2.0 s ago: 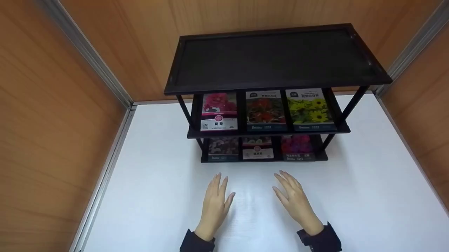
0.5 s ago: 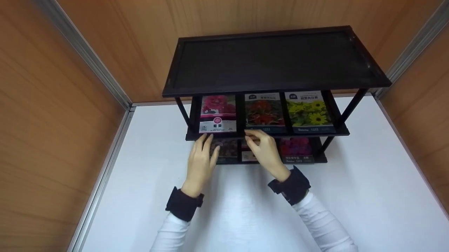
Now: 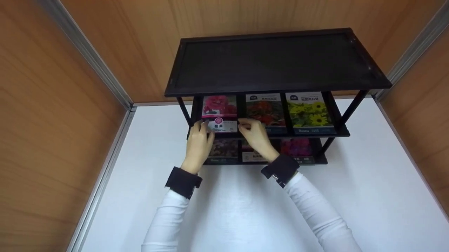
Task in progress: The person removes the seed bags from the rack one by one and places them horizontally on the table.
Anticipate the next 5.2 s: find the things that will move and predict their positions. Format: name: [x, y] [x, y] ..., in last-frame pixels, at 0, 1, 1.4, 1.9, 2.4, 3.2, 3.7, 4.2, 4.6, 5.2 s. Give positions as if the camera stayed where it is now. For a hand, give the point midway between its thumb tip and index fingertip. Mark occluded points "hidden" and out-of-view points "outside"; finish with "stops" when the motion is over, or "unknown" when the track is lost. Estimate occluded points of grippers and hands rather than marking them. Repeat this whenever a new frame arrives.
pink hollyhock seed packet: [220, 113] [221, 111] [222, 110] [222, 113] [222, 119] [222, 133] [219, 141] [218, 149] [218, 158] [216, 169]
left hand: [207, 126] [201, 121] [200, 123] [202, 129] [201, 136] [200, 153] [197, 162] [196, 172] [195, 180] [193, 190]
right hand: [235, 123] [234, 121] [238, 119] [240, 122] [241, 129] [241, 146] [238, 157] [237, 167] [234, 176] [232, 187]

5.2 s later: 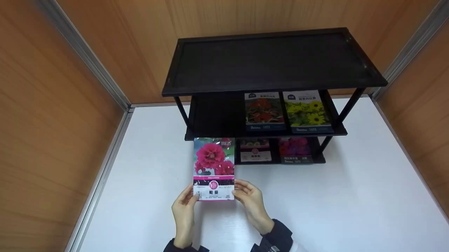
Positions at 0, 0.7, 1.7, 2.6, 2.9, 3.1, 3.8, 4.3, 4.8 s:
pink hollyhock seed packet: [214, 169] [208, 180] [202, 187] [198, 192] stops
left hand: [191, 190] [187, 199] [181, 204] [178, 208] [178, 208] [177, 209] [177, 209] [177, 208] [183, 200]
right hand: [230, 186] [223, 197] [216, 202] [211, 206] [211, 207] [211, 207] [211, 209] [210, 209] [213, 202]

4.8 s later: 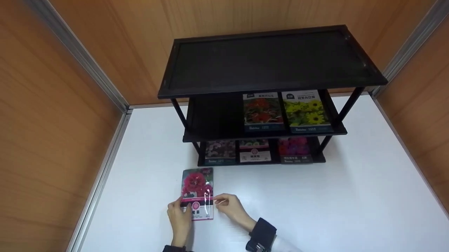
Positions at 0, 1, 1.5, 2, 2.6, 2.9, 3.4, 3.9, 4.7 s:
pink hollyhock seed packet: [197, 194] [197, 194] [196, 194] [194, 195] [187, 196] [183, 197] [178, 197] [169, 197] [163, 197]
left hand: [182, 202] [198, 195] [202, 197] [200, 198] [192, 200] [189, 200] [183, 200] [173, 201] [167, 201]
right hand: [212, 204] [233, 195] [241, 195] [243, 197] stops

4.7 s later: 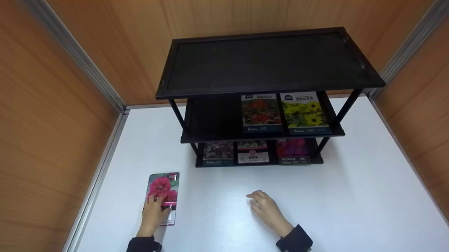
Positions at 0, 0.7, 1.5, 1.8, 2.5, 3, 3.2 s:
left hand: [164, 202] [167, 198] [189, 182] [200, 176] [220, 159] [235, 141] [239, 135]
right hand: [245, 199] [247, 198] [251, 188] [254, 183] [265, 161] [271, 142] [274, 134]

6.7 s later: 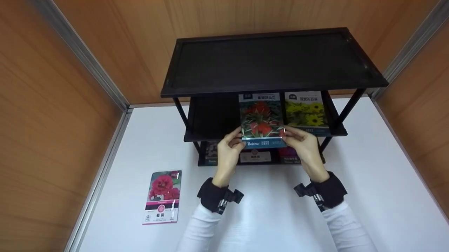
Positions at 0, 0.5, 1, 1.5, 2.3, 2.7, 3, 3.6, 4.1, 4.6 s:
red balsam flower seed packet: [262, 120] [258, 129] [254, 139] [249, 149] [242, 164] [238, 170] [236, 174] [229, 179] [221, 181] [213, 183]
left hand: [239, 135] [235, 147] [231, 159] [226, 169] [219, 183] [215, 188] [213, 192] [207, 197] [200, 199] [192, 202]
right hand: [281, 132] [277, 144] [272, 156] [268, 168] [260, 182] [256, 187] [253, 191] [244, 195] [237, 196] [229, 198]

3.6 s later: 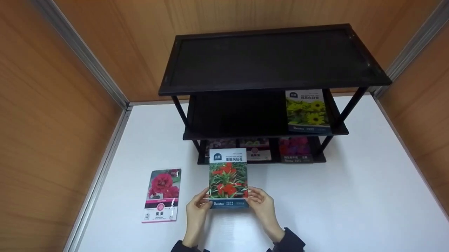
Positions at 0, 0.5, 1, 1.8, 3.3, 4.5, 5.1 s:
red balsam flower seed packet: [228, 178] [221, 180] [213, 182] [206, 191] [198, 195] stops
left hand: [206, 196] [199, 198] [191, 201] [184, 207] [177, 210] [178, 209] [183, 205]
right hand: [243, 194] [237, 195] [228, 197] [220, 207] [212, 209] stops

